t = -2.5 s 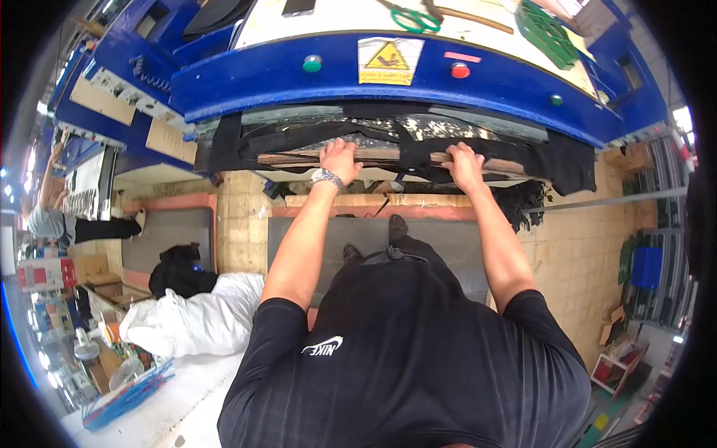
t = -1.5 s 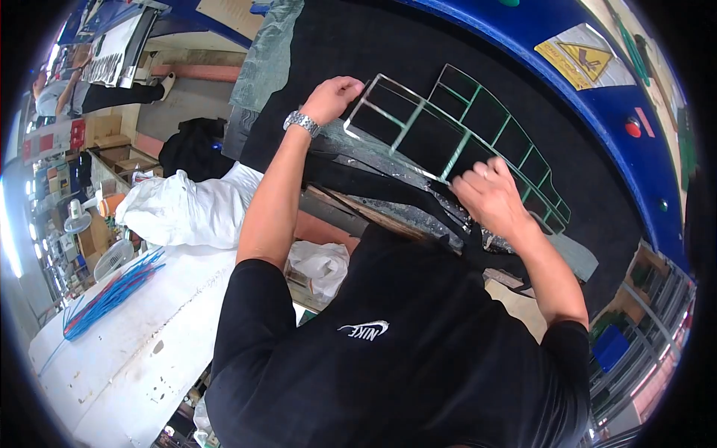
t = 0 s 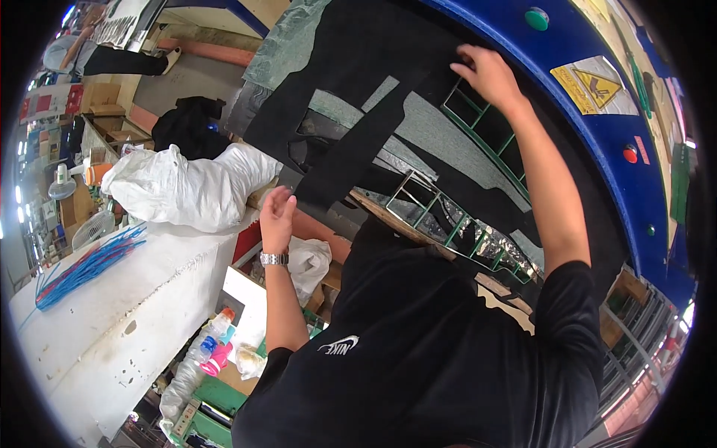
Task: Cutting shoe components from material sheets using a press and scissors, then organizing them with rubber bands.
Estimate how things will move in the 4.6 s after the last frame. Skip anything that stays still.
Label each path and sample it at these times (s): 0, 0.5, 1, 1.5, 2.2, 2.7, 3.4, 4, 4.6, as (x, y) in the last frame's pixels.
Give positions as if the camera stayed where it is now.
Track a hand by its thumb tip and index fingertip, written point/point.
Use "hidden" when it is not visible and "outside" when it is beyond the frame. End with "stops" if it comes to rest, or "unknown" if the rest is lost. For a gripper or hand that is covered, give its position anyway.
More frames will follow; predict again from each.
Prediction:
long green ladder-shaped cutting die: (488, 134) (521, 148) (547, 169) (572, 183) stops
long black cut fabric piece: (354, 151) (369, 119) (369, 119) (369, 119) (369, 119) (369, 119) (337, 239) (352, 406) (349, 393)
long black cut fabric piece: (507, 138) (507, 138) (492, 141) (431, 179) (361, 151) (377, 140) (337, 244) (350, 406) (346, 390)
left hand: (292, 197)/(286, 187) (436, 97)/(433, 83) (457, 108)/(454, 98) (400, 174)/(404, 163) (300, 204)/(307, 198) (314, 201)/(315, 196) (367, 223)/(317, 176) (367, 372)/(353, 356) (384, 362)/(380, 355)
right hand: (456, 67)/(461, 51) (528, 173)/(547, 128) (554, 199)/(575, 165) (430, 188)/(414, 148) (432, 66)/(440, 66) (430, 72)/(442, 57) (362, 289)/(362, 297) outside (300, 422)/(295, 424)

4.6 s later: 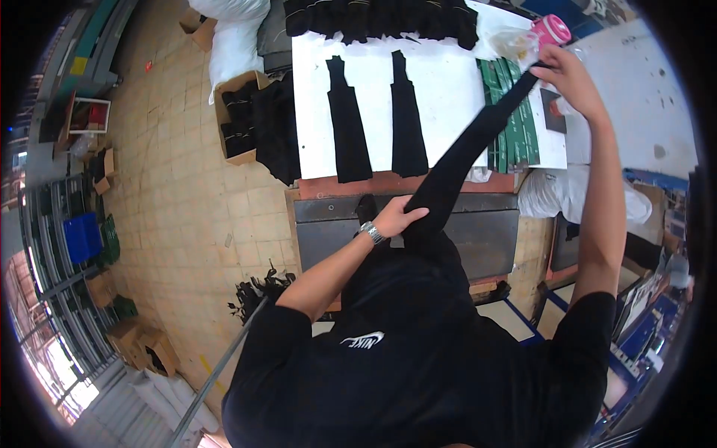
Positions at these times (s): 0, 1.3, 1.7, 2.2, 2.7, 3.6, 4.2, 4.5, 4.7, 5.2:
long green ladder-shaped cutting die: (487, 390) (487, 390) (487, 390) (487, 390) (461, 391) (557, 366) (541, 322) (537, 322) (545, 318) (561, 263)
long green ladder-shaped cutting die: (391, 419) (391, 419) (391, 419) (391, 419) (391, 419) (470, 401) (538, 351) (533, 338) (534, 325) (561, 276)
long black cut fabric piece: (466, 155) (338, 125) stops
long black cut fabric piece: (468, 152) (397, 119) stops
sliding press tray with cutting board: (493, 391) (493, 391) (493, 391) (450, 395) (445, 407) (494, 404) stops
left hand: (427, 212)/(427, 205) (335, 175)/(335, 173) (404, 105)/(408, 106) (492, 334)/(497, 340) (467, 365)/(458, 389) (552, 354)/(544, 347) (547, 307)/(531, 314) (541, 308)/(531, 317) (539, 301)/(529, 308) (563, 256)/(555, 265)
right hand: (534, 69)/(542, 67) (492, 214)/(495, 209) (454, 319)/(457, 324) (378, 384)/(366, 388) (381, 384)/(368, 387) (456, 414)/(462, 417) (537, 354)/(548, 346) (534, 339)/(543, 329) (537, 332)/(544, 322) (568, 284)/(582, 272)

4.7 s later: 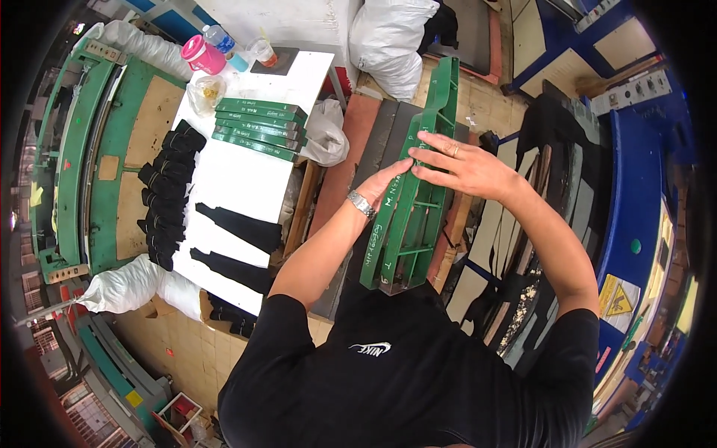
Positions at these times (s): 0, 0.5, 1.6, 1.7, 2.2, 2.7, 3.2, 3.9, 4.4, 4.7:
long green ladder-shaped cutting die: (401, 171) (338, 134) (271, 99) (267, 105) (269, 102) (269, 102) hidden hidden hidden hidden
long green ladder-shaped cutting die: (421, 181) (352, 132) (273, 91) (269, 97) (271, 93) (271, 93) hidden hidden hidden hidden
large black fabric sheet: (560, 224) (560, 224) (560, 224) (560, 224) (560, 224) (560, 224) (560, 224) (560, 224) (527, 242) (552, 246)
sliding press tray with cutting board: (547, 252) (547, 252) hidden hidden hidden (543, 275) (507, 284) (479, 262) (424, 229) (424, 229)
left hand: (408, 157)/(425, 168) (352, 115)/(369, 124) (274, 213)/(296, 210) (281, 218)/(301, 215) (270, 179)/(275, 179) (286, 147)/(291, 149) (435, 162)/(436, 162) (537, 197)/(538, 197) (564, 124)/(562, 107) (556, 123)/(549, 100)
right hand: (445, 174)/(419, 167) (383, 116)/(363, 94) (276, 102)/(279, 104) (271, 109)/(275, 111) (338, 101)/(344, 97) (507, 330)/(506, 336) (466, 350)/(469, 357) (470, 349)/(461, 355) (458, 388)/(454, 380) (474, 382)/(469, 379)

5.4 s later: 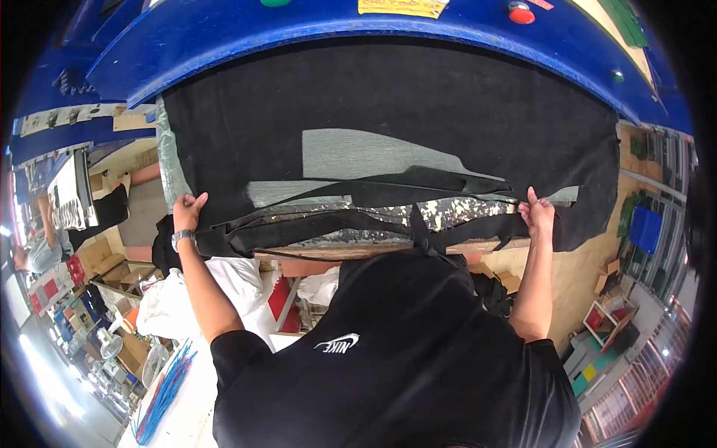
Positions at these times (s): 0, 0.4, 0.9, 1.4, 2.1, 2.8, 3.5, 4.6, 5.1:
large black fabric sheet: (398, 140) (398, 147) (413, 145) (432, 150) (446, 148) (394, 158) (410, 152) (401, 128) (385, 141)
left hand: (206, 194)/(193, 204) (214, 219)/(198, 225) (230, 231)/(213, 220) (361, 227)/(338, 206) (355, 222)/(327, 207) (429, 259)/(413, 245) (422, 275)/(416, 246) (202, 250)/(200, 253) (212, 222)/(196, 225)
right hand: (530, 186)/(533, 201) (528, 211)/(530, 226) (589, 218)/(591, 225) (582, 229)/(586, 233) (594, 238)/(594, 241) (602, 119)/(607, 126) (500, 255)/(501, 244) unknown

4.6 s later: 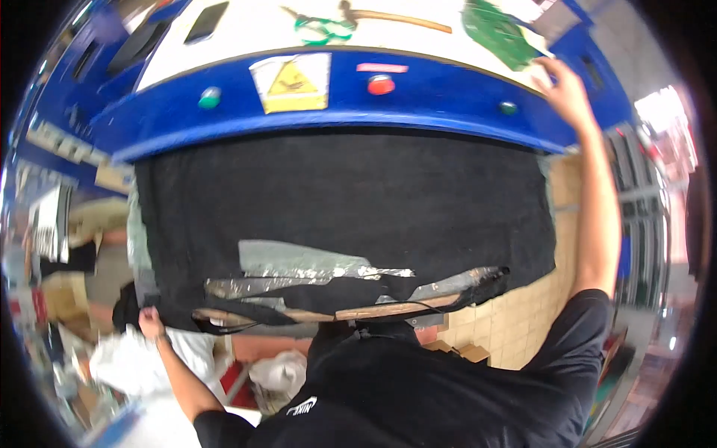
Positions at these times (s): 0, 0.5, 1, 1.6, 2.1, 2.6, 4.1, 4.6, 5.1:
large black fabric sheet: (347, 213) (334, 225) stops
rounded green cross-braced cutting die: (504, 36) (501, 42) (494, 54) (259, 193) (224, 200) (226, 199) (219, 207) stops
left hand: (159, 301)/(157, 303) (169, 274)/(156, 274) (183, 237)/(172, 226) (181, 202)/(173, 189) (222, 238)/(205, 211) (221, 237)/(206, 218) (215, 279)/(207, 267) (268, 311)/(263, 304) (254, 293)/(250, 287)

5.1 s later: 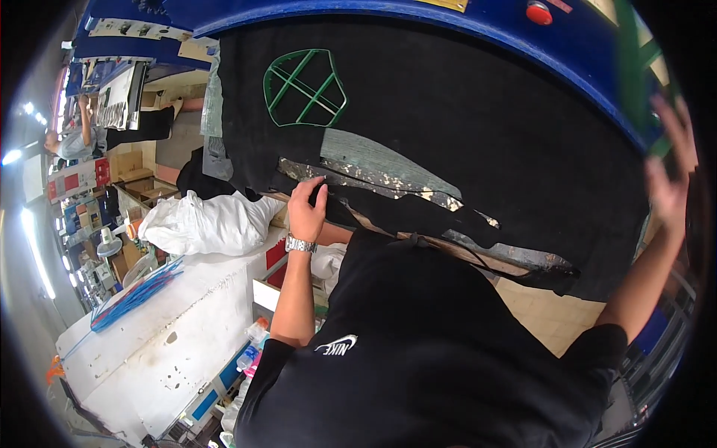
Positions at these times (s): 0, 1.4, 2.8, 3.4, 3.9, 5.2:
large black fabric sheet: (431, 140) (431, 140) (396, 88) (324, 91) stops
sliding press tray with cutting board: (409, 174) (409, 174) (417, 93) (424, 79) (425, 68) (382, 154)
rounded green cross-braced cutting die: (305, 88) (300, 91) (300, 39) stops
rounded green cross-braced cutting die: hidden (401, 81) (365, 42) hidden hidden (447, 99)
left hand: (323, 189)/(320, 181) (298, 132)/(285, 110) (349, 138)/(340, 114) (357, 97)/(350, 78) (359, 112)/(350, 80) (395, 119)/(398, 123)

